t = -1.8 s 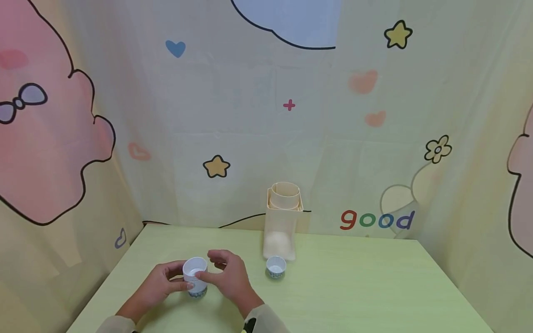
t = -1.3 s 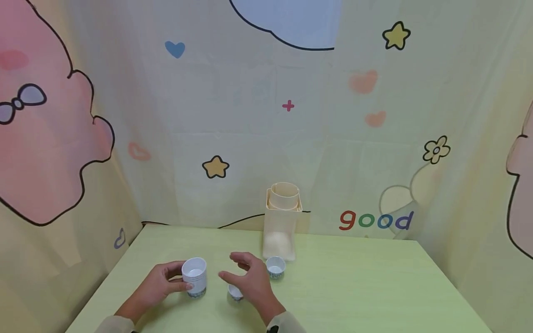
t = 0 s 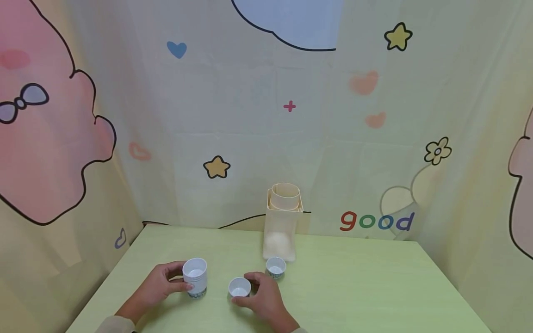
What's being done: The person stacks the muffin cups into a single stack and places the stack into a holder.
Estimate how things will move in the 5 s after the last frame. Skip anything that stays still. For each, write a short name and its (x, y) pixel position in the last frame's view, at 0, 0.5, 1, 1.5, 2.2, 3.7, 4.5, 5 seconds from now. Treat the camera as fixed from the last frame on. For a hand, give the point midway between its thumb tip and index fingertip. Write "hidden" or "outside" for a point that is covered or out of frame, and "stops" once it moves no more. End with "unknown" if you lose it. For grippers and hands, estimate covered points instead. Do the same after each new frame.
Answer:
white patterned muffin cup: (240, 290) (240, 287) (236, 279) (227, 265) (207, 253) (195, 270) stops
right hand: (243, 281) (243, 277) (239, 267) (231, 255) (213, 245) (204, 259) (251, 247) (277, 252)

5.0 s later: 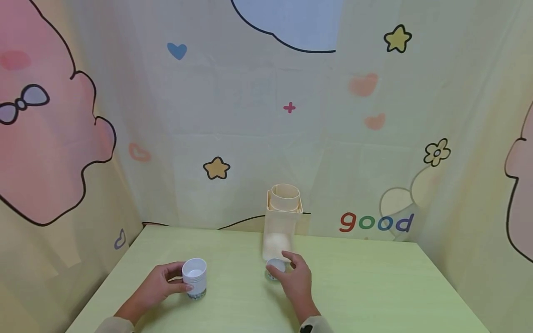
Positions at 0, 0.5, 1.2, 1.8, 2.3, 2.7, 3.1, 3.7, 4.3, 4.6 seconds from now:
white patterned muffin cup: (275, 268) (275, 269) (275, 267) (259, 264) (241, 262) (225, 259) (212, 258) (198, 262) (194, 263) (194, 268)
right hand: (277, 253) (278, 259) (276, 259) (261, 256) (244, 253) (230, 251) (218, 249) (205, 253) (201, 254) (202, 259)

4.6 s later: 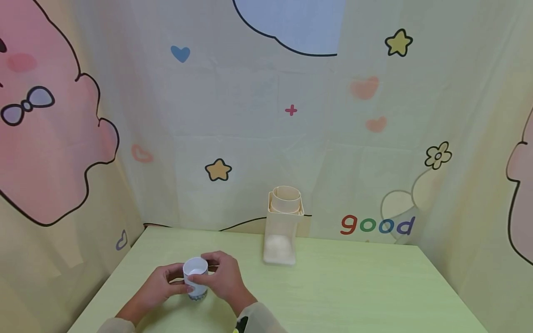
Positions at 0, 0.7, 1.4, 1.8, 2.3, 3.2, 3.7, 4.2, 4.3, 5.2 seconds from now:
stack of white patterned muffin cups: (197, 280) (196, 280) (196, 280) (197, 280) (197, 280) (202, 276) (209, 262) (218, 246) (222, 240) (253, 202)
white patterned muffin cup: (196, 269) (195, 270) (195, 272) (196, 272) (196, 272) (202, 268) (209, 254) (218, 236) (222, 231) (254, 192)
left hand: (203, 268) (200, 261) (200, 264) (201, 264) (200, 264) (204, 260) (210, 245) (219, 230) (223, 224) (252, 189)
right hand: (203, 260) (205, 259) (205, 262) (206, 262) (206, 262) (214, 260) (220, 248) (229, 231) (233, 226) (263, 190)

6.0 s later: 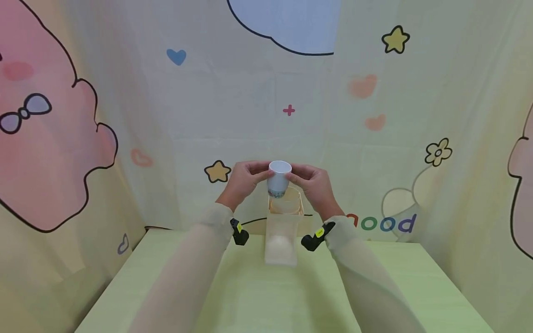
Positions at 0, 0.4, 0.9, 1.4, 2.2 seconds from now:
stack of white patterned muffin cups: (279, 179) (286, 180) (288, 187) (288, 190) (287, 194)
white patterned muffin cup: (280, 170) (287, 171) (288, 181) (288, 184) (287, 191)
left hand: (277, 168) (284, 170) (286, 178) (287, 182) (286, 189)
right hand: (287, 170) (295, 171) (295, 179) (295, 182) (294, 189)

